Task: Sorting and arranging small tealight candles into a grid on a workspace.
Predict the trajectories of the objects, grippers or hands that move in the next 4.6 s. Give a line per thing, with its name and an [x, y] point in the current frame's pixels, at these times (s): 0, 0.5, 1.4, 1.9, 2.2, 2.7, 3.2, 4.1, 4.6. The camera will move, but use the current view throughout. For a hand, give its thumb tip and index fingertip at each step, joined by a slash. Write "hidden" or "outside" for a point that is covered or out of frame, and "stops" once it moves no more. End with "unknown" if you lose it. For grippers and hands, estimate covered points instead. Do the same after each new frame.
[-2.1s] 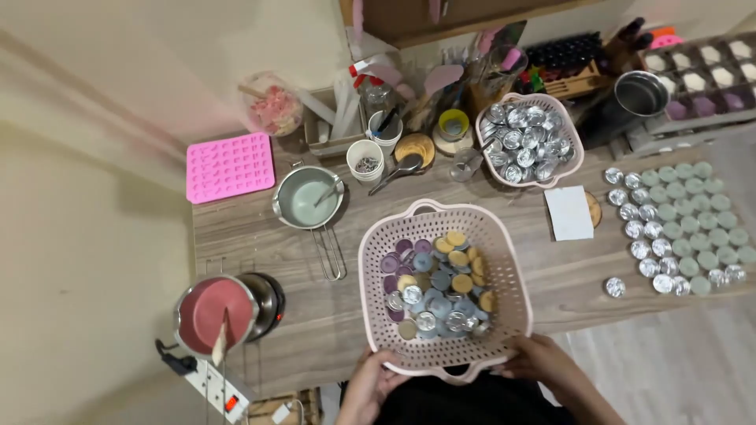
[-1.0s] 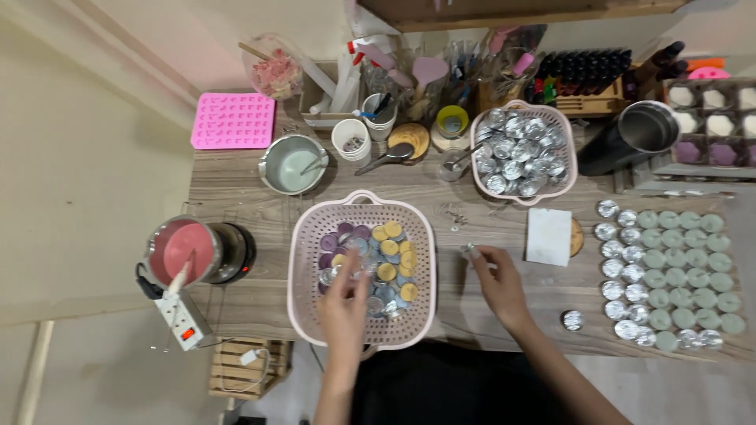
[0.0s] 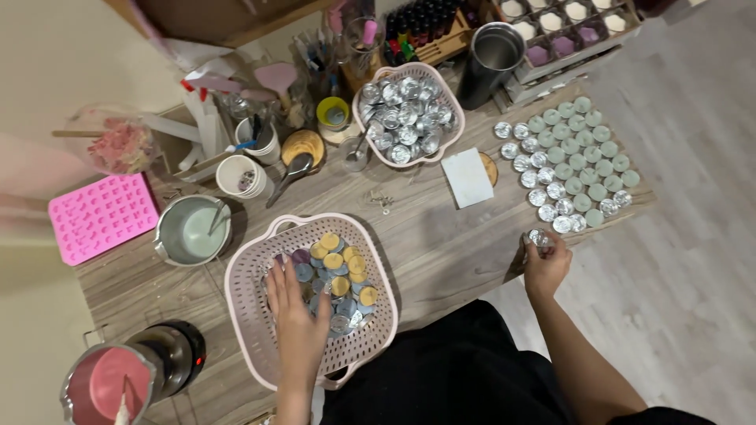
white paper square: [468, 177] [468, 177] [468, 177] [461, 176] [424, 185] [407, 203] stops
round wooden coaster: [490, 170] [490, 170] [490, 170] [486, 170] [449, 175] [427, 188] stops
foil tealight cup: hidden hidden hidden hidden hidden [285, 324] [268, 330] [275, 312] [401, 170]
left hand: [325, 295]/[288, 261] [376, 278]/[345, 240] [340, 287]/[293, 262] [307, 326]/[257, 308] [306, 325]/[261, 307] [280, 337]/[263, 322] [278, 335]/[262, 317] [287, 328]/[266, 296] [391, 174]/[406, 183]
right hand: [526, 241]/[546, 234] [537, 241]/[561, 235] [476, 205]/[503, 179] [452, 194]/[481, 162] [420, 207]/[440, 171] [342, 271]/[345, 254] [331, 268]/[339, 259] [331, 276]/[330, 288] [358, 294]/[356, 287]

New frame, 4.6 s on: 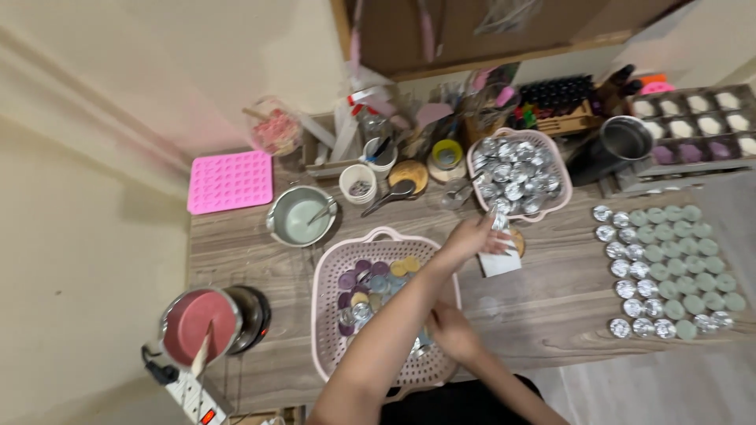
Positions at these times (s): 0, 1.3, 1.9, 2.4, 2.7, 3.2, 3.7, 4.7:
yellow wax tealight: hidden [431, 276] [394, 296] [393, 301] [405, 302] [408, 299] [391, 289] [484, 294]
foil tealight cup: hidden hidden hidden [564, 238] [558, 233] [539, 221] [560, 228] [560, 228]
left hand: [493, 213]/[502, 226] [419, 261]/[434, 264] [381, 285]/[395, 280] [380, 289]/[391, 286] [398, 287]/[401, 285] [409, 287]/[411, 283] [394, 281]/[400, 281] [478, 279]/[478, 278]
right hand: [428, 311]/[425, 305] [442, 274]/[438, 273] [543, 171]/[559, 179] [586, 233]/[589, 237] [573, 227]/[582, 234] [550, 204]/[556, 203] [574, 237]/[583, 237] [577, 244]/[604, 227]

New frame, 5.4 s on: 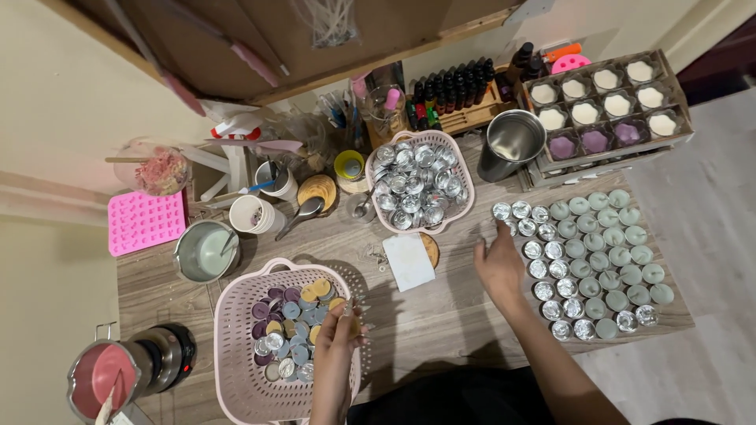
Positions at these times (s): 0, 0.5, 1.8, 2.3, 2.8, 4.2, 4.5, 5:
yellow wax tealight: [352, 326] [355, 318] [371, 311] [371, 308] [372, 308] [353, 314] [365, 312] [367, 316]
foil tealight cup: hidden hidden hidden hidden hidden [470, 220] [484, 241] [484, 241]
foil tealight cup: hidden [457, 193] [511, 246] hidden hidden hidden hidden [516, 254]
left hand: [348, 313]/[355, 306] [345, 303]/[358, 301] [363, 298]/[372, 293] [365, 295]/[375, 292] [364, 296]/[372, 290] [343, 300]/[356, 298] [358, 296]/[371, 293] [356, 303]/[369, 302]
right hand: [480, 239]/[501, 218] [447, 191]/[456, 184] [501, 260]/[509, 245] [477, 226]/[497, 199] [488, 222]/[511, 199] [477, 219]/[481, 216] [486, 244]/[490, 236] [464, 274]/[470, 245]

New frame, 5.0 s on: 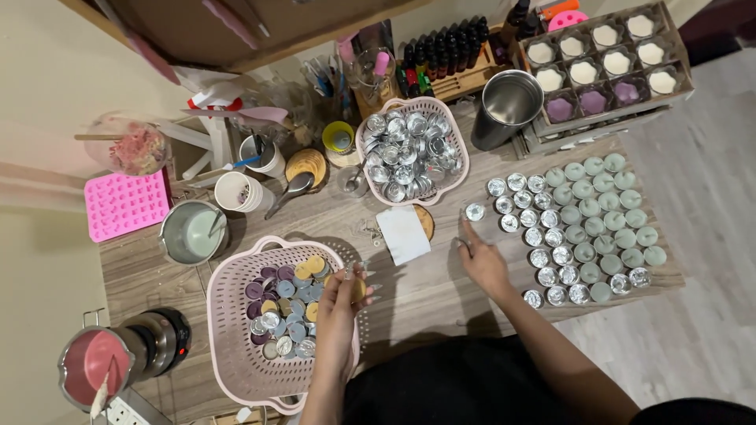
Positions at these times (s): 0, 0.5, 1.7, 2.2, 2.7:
right hand: [458, 244]/[463, 215] [480, 243]/[485, 218] [508, 208]/[513, 191] [499, 214]/[501, 200] [497, 142]/[549, 88]

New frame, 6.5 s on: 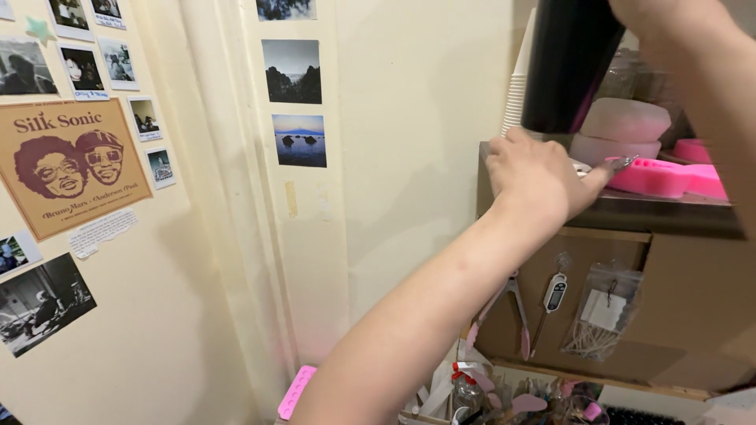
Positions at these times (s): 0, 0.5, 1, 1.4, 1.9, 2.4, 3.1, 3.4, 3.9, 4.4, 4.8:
tall black metal tumbler: hidden hidden [587, 63] [545, 90] [542, 92] [542, 82] [564, 89] [564, 89] hidden hidden hidden
small white tray with candle: [581, 168] [563, 157] [545, 147] [436, 134] [444, 112] [437, 115] [539, 156] [542, 167] hidden hidden hidden
yellow wax tealight: hidden hidden hidden hidden hidden hidden [462, 153] [439, 173] [487, 348] outside outside
left hand: [619, 166]/[538, 166] [569, 168]/[518, 155] [537, 155]/[509, 155] [437, 150]/[409, 138] [444, 126]/[414, 106] [436, 128]/[405, 110] [506, 163]/[481, 132] [491, 170]/[463, 139] outside outside outside

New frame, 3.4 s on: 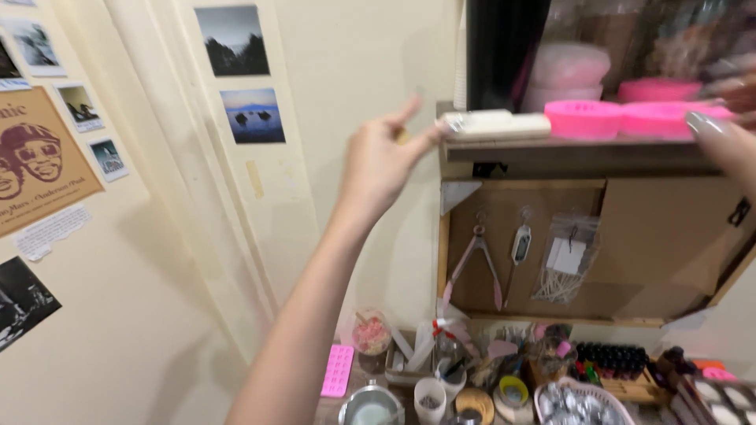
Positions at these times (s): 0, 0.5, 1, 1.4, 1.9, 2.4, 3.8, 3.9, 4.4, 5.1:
yellow wax tealight: [403, 137] [458, 299] [500, 422] outside outside outside outside outside outside hidden
left hand: [449, 129]/[423, 104] outside/[419, 419] outside outside outside outside outside outside outside outside

